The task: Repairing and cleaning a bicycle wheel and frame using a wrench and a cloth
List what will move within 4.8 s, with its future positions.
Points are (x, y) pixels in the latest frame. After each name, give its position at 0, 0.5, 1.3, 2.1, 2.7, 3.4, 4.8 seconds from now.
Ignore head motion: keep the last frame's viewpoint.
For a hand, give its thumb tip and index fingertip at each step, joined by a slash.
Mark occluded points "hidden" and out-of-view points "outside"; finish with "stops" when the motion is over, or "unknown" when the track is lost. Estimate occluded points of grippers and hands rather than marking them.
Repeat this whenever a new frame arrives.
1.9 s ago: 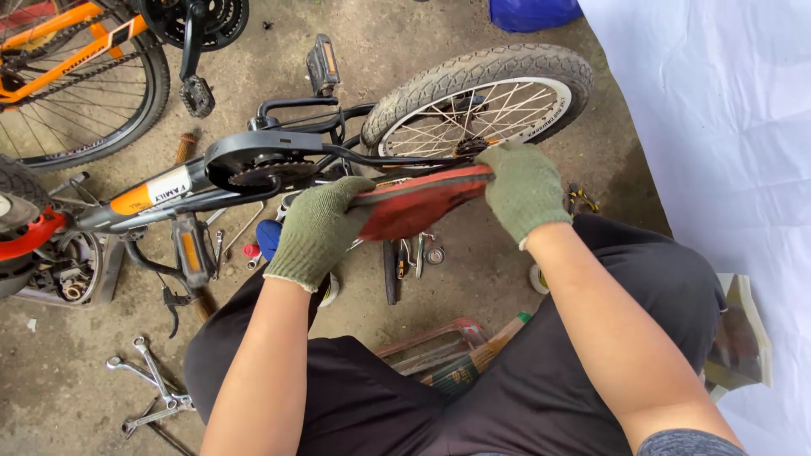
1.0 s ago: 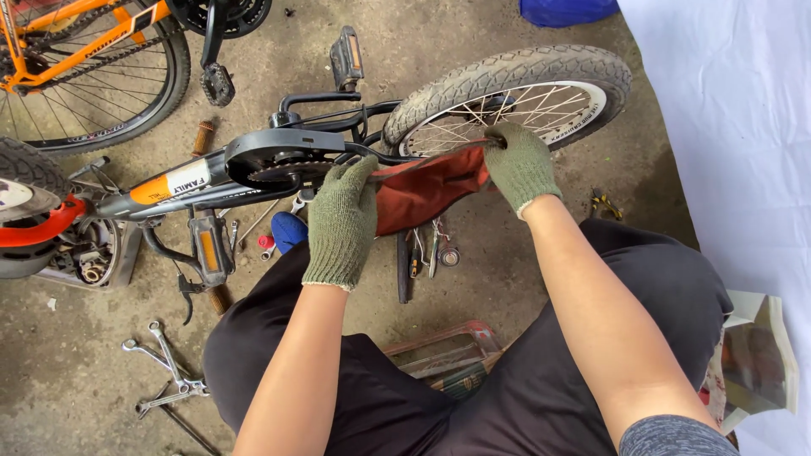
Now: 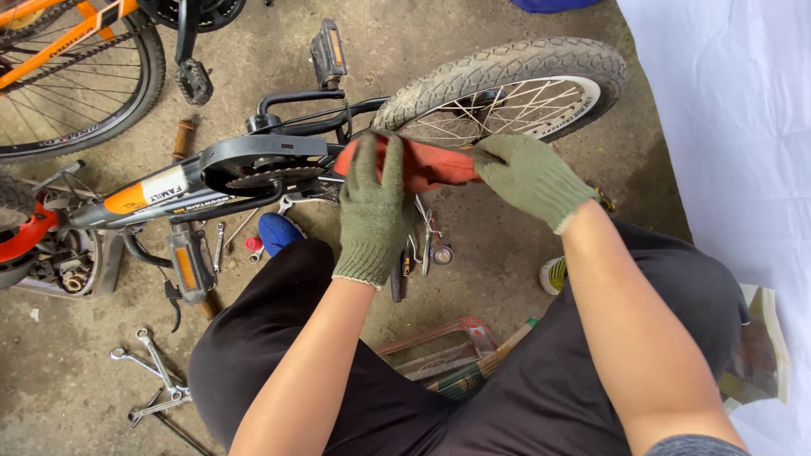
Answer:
red cloth with dark trim: (421, 166) (410, 232) (421, 195) (500, 164) (457, 149) (458, 226) (399, 169)
left hand: (404, 198)/(393, 140) (370, 194)/(375, 171) (356, 206)/(360, 177) (380, 191)/(381, 163) (488, 216)/(461, 148) (426, 161)/(434, 142) (344, 167)/(356, 163)
right hand: (479, 164)/(477, 151) (436, 317)/(416, 289) (490, 174)/(494, 166) (593, 142)/(583, 111) (516, 185)/(480, 168) (487, 193)/(494, 168) (434, 145)/(450, 139)

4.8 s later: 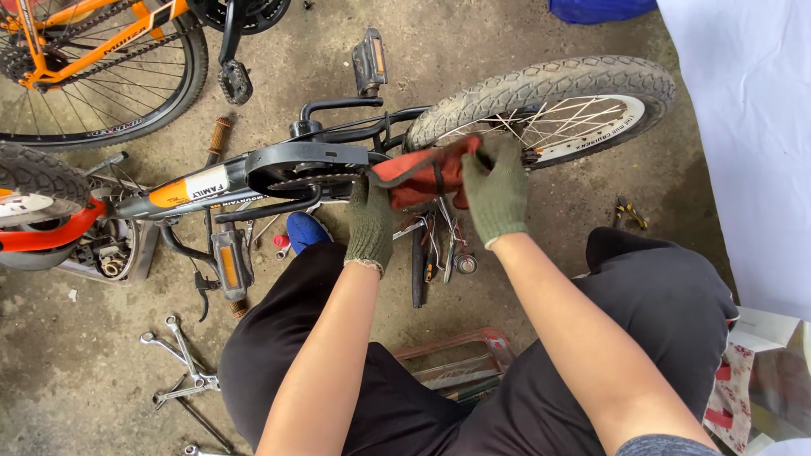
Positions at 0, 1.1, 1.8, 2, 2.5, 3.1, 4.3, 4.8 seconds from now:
red cloth with dark trim: (426, 175) (434, 179) (417, 186) (415, 185) (435, 185) (451, 185) (427, 188) (429, 180)
left hand: (373, 171)/(383, 167) (425, 216)/(419, 173) (432, 233)/(446, 200) (450, 240)/(457, 217) (453, 242)/(462, 224) (476, 250)/(475, 220) (480, 237)/(481, 220) (480, 222)/(495, 193)
right hand: (462, 151)/(478, 145) (461, 192)/(460, 161) (392, 170)/(391, 159) (379, 168)/(378, 152) (424, 179)/(420, 154) (435, 188)/(440, 164) (415, 190)/(418, 167) (411, 196)/(415, 160)

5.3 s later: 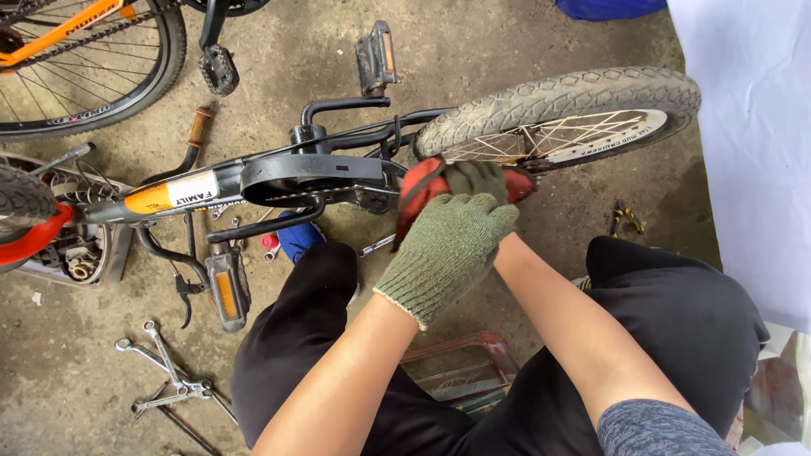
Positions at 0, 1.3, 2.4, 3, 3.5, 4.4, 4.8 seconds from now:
red cloth with dark trim: (454, 186) (478, 188) (486, 195) (439, 192) (485, 196) (485, 204) (449, 196)
left hand: (493, 245)/(499, 225) (432, 151)/(455, 118) (368, 121)/(373, 93) stops
right hand: (479, 182)/(483, 164) (470, 197)/(477, 172) (482, 196)/(488, 162) (399, 186)/(399, 167) (473, 191)/(479, 171) (493, 198)/(490, 171) (401, 197)/(400, 170)

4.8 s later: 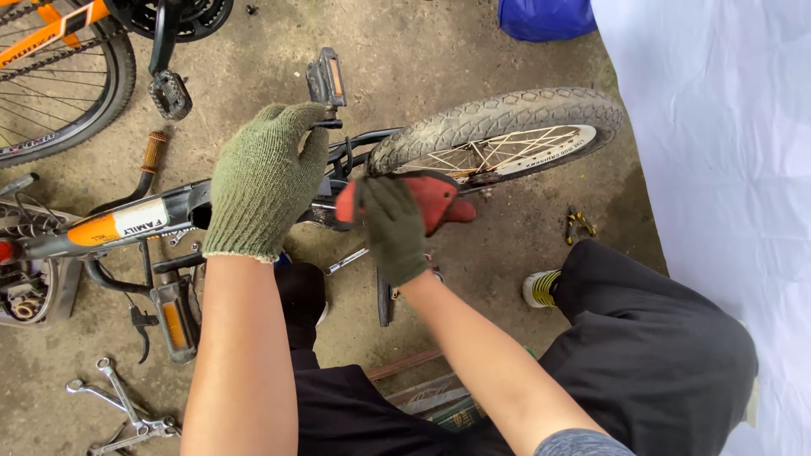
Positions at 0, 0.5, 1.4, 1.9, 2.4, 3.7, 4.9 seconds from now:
red cloth with dark trim: (412, 201) (419, 199) (394, 197) (459, 205) (403, 202) (400, 201) (393, 201)
right hand: (365, 206)/(361, 180) (391, 196)/(382, 177) (330, 205)/(328, 187) (460, 203)/(463, 177) (340, 197)/(336, 181) (328, 193)/(326, 183) (324, 196)/(325, 183)

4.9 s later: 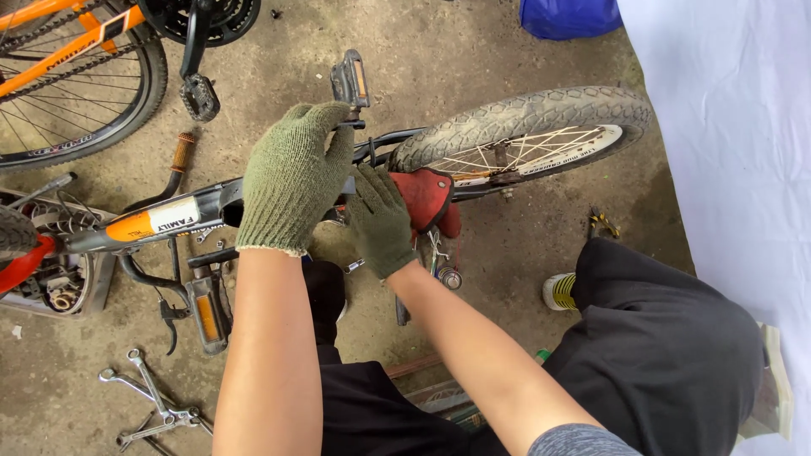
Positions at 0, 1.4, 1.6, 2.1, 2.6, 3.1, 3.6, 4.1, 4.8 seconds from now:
red cloth with dark trim: (413, 201) (423, 206) (468, 205) (438, 200) (415, 207) (475, 206) (412, 202) (472, 208) (410, 204)
right hand: (345, 196)/(347, 184) (376, 212)/(375, 190) (456, 204)/(453, 184) (393, 207)/(392, 193) (367, 205)/(369, 193) (462, 203)/(460, 184) (352, 194)/(354, 181) (464, 203)/(460, 183) (354, 197)/(354, 181)

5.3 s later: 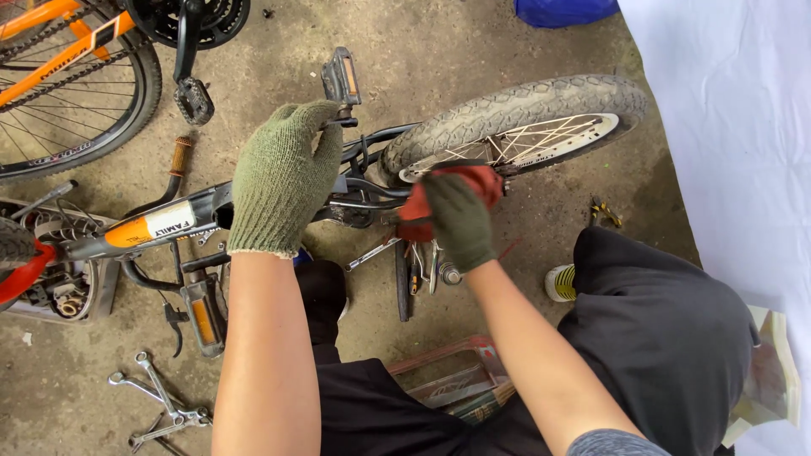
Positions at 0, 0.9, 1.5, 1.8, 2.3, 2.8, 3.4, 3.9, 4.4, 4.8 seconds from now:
red cloth with dark trim: (446, 199) (404, 197) (471, 202) (423, 198) (418, 200) (450, 203) (405, 192) (472, 196) (408, 194) (408, 191)
right hand: (429, 202)/(423, 179) (340, 201)/(339, 191) (461, 196)/(462, 171) (380, 204)/(374, 184) (398, 202)/(390, 179) (441, 199)/(444, 175) (361, 195)/(351, 182) (469, 195)/(466, 176) (352, 197)/(347, 178) (340, 185)/(342, 163)

